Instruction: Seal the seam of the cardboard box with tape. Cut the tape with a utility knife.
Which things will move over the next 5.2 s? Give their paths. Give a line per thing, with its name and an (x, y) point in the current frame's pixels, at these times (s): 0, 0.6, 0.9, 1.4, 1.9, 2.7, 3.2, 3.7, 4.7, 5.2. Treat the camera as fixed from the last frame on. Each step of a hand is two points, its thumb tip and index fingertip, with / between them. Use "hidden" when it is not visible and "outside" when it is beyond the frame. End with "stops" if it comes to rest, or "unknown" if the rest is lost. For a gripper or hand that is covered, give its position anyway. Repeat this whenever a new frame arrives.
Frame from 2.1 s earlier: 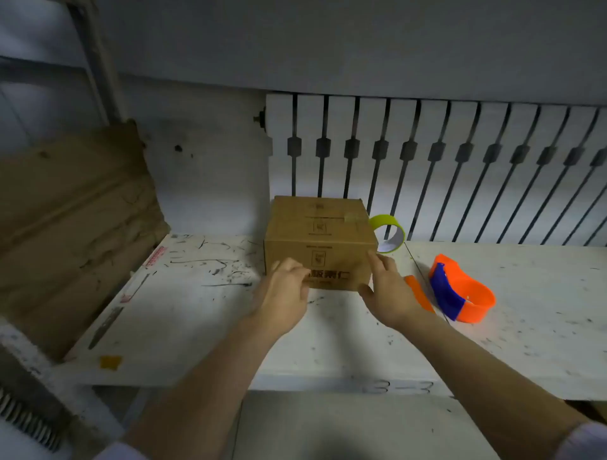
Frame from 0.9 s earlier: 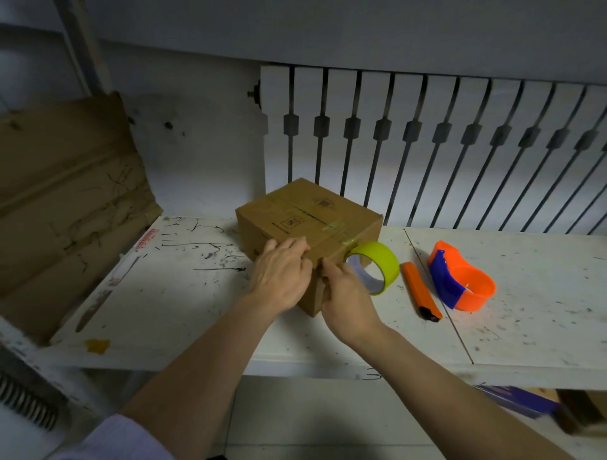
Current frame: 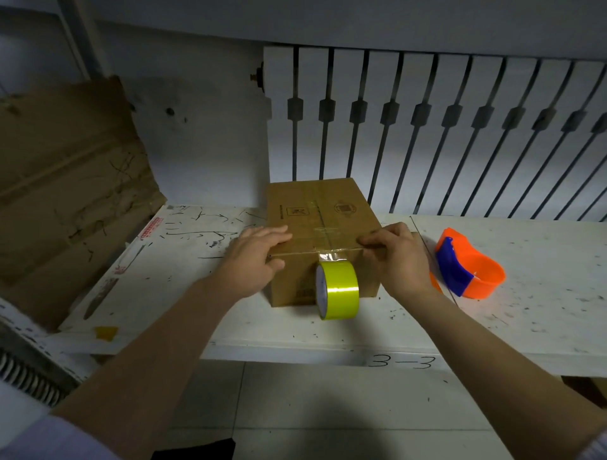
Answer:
yellow tape roll: (338, 289) (339, 291) (339, 292) (342, 306) (340, 322) (339, 326) (341, 324) (340, 326) (328, 327) (330, 326)
orange utility knife: (433, 281) (433, 281) (433, 281) (433, 281) (433, 281) (433, 281) (433, 281) (413, 286) (392, 305) (386, 292)
left hand: (280, 259)/(291, 226) (322, 250)/(337, 228) (324, 252)/(337, 232) (330, 250)/(337, 235) (328, 247)/(336, 235) (325, 282)/(297, 289) (337, 297)/(327, 300) (341, 291)/(317, 283) (332, 299)/(325, 286) (330, 298)/(329, 287)
right hand: (367, 249)/(360, 239) (338, 274)/(330, 284) (337, 278)/(326, 291) (336, 287)/(326, 301) (333, 301)/(326, 317) (333, 305)/(339, 319) (407, 297)/(411, 281) (414, 305)/(421, 285) (402, 315)/(385, 300) (400, 300)/(390, 301)

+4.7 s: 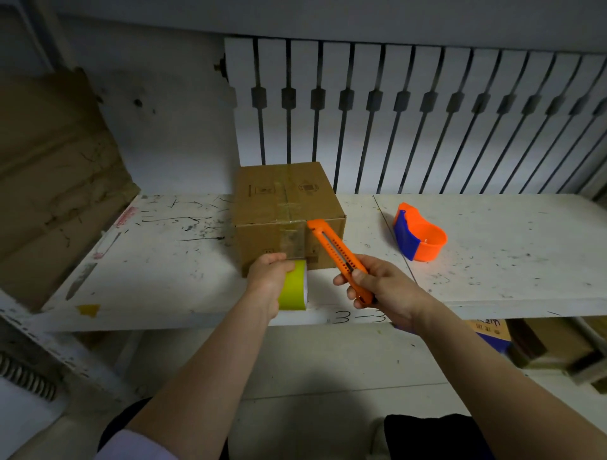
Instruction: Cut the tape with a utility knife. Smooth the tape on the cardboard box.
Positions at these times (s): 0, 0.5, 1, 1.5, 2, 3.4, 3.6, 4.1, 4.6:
yellow tape roll: (291, 285) (293, 284) (295, 286) (294, 286) (293, 287) (263, 299) (261, 300) (302, 299) (379, 275)
orange utility knife: (341, 260) (336, 250) (332, 241) (320, 233) (325, 236) (293, 284) (292, 285) (302, 283) (302, 283)
left hand: (296, 264)/(290, 254) (295, 263)/(294, 254) (295, 252)/(294, 256) (295, 249)/(292, 255) (294, 249)/(293, 256) (260, 267)/(263, 268) (260, 267)/(263, 267) (299, 269)/(303, 264) (322, 268)/(322, 258)
right hand: (351, 269)/(338, 258) (350, 257)/(342, 259) (340, 240)/(336, 223) (323, 223)/(308, 219) (328, 229)/(318, 222) (312, 287)/(305, 271) (310, 286)/(309, 276) (306, 277)/(307, 272) (380, 257)/(373, 251)

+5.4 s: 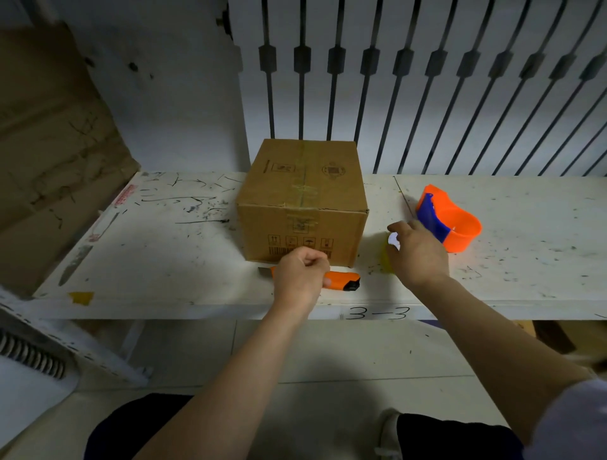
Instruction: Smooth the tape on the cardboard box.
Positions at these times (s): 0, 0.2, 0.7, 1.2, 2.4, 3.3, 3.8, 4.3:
left hand: (325, 258)/(333, 256) (305, 231)/(308, 228) (304, 210)/(292, 189) (299, 225)/(292, 190) (295, 208)/(291, 193) (288, 213)/(291, 196) (295, 221)/(290, 195) (288, 220)/(289, 189)
right hand: (395, 239)/(391, 224) (373, 204)/(374, 191) (310, 212)/(330, 191) (310, 227)/(330, 191) (311, 214)/(327, 194) (292, 229)/(330, 204) (309, 215)/(325, 195) (320, 223)/(328, 189)

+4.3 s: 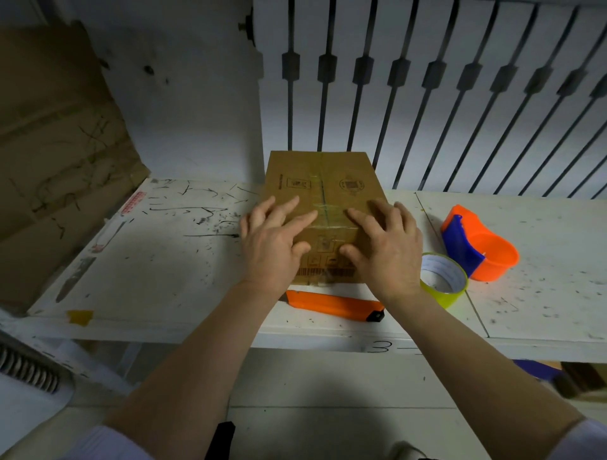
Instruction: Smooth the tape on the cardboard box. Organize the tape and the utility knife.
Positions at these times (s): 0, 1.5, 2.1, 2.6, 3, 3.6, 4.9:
brown cardboard box: (322, 214) (316, 191) stops
yellow tape roll: (440, 280) (430, 280) (415, 275) (351, 271) (339, 274) (328, 334) (322, 343)
left hand: (309, 240)/(311, 207) (326, 251)/(332, 225) (344, 273)/(344, 247) (324, 269)/(316, 241) (308, 269)/(310, 262) (319, 275)/(319, 282) (309, 288)/(317, 275)
right hand: (343, 245)/(353, 208) (399, 264)/(426, 259) (417, 279)/(408, 274) (360, 283)/(354, 272) (346, 284)/(342, 270) (330, 278)/(329, 275) (328, 285)/(324, 295)

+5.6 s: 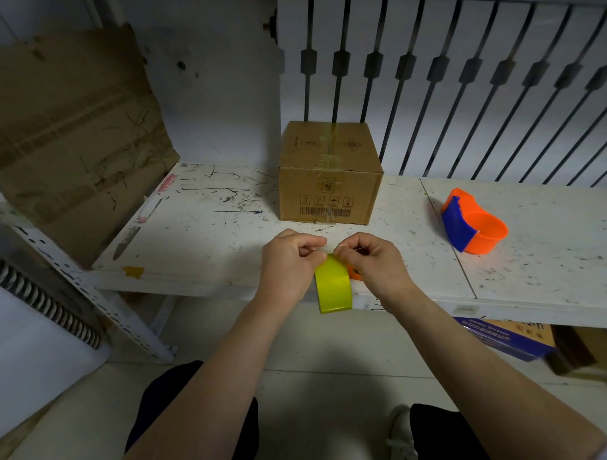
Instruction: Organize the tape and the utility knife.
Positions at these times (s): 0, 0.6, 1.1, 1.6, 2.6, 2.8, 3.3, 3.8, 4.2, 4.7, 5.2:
yellow tape roll: (332, 283) (329, 282) (328, 268) (329, 277) (333, 257) (347, 247) (424, 218) (528, 201) (519, 231) (521, 232) (521, 237)
left hand: (323, 250)/(323, 234) (322, 245)/(326, 242) (318, 238)/(321, 244) (322, 244)/(324, 238) (329, 243)/(326, 227) (341, 239)/(325, 224) (400, 227)/(404, 227) (434, 220)/(434, 216) (438, 227)/(439, 226) (434, 231)/(437, 230) (356, 243)/(358, 239)
right hand: (336, 246)/(334, 251) (336, 246)/(336, 251) (331, 243)/(347, 219) (328, 238)/(331, 246) (343, 232)/(356, 225) (344, 247)/(349, 256) (431, 220)/(427, 212) (533, 207)/(525, 195) (516, 234)/(507, 237) (524, 237)/(513, 223) (387, 249)/(374, 244)

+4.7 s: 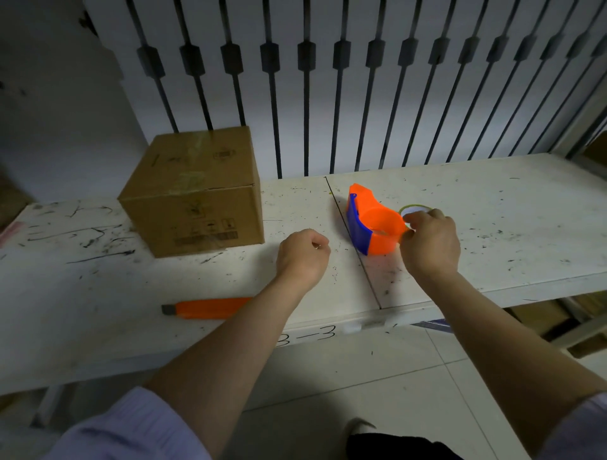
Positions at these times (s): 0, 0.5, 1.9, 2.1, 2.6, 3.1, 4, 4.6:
orange utility knife: (220, 308) (220, 308) (208, 330) (215, 322) (247, 306) (268, 292) (329, 228) (321, 226)
left hand: (324, 242)/(329, 240) (230, 277)/(236, 269) (190, 308)/(198, 320) (196, 307)/(209, 315) (211, 312)/(218, 314) (226, 300)/(232, 301) (268, 248)/(273, 251) (257, 249)/(262, 252)
right hand: (418, 230)/(407, 216) (271, 276)/(260, 270) (199, 317)/(208, 345) (209, 314)/(213, 337) (244, 305)/(245, 311) (260, 300)/(264, 282) (334, 248)/(325, 222) (318, 234)/(314, 213)

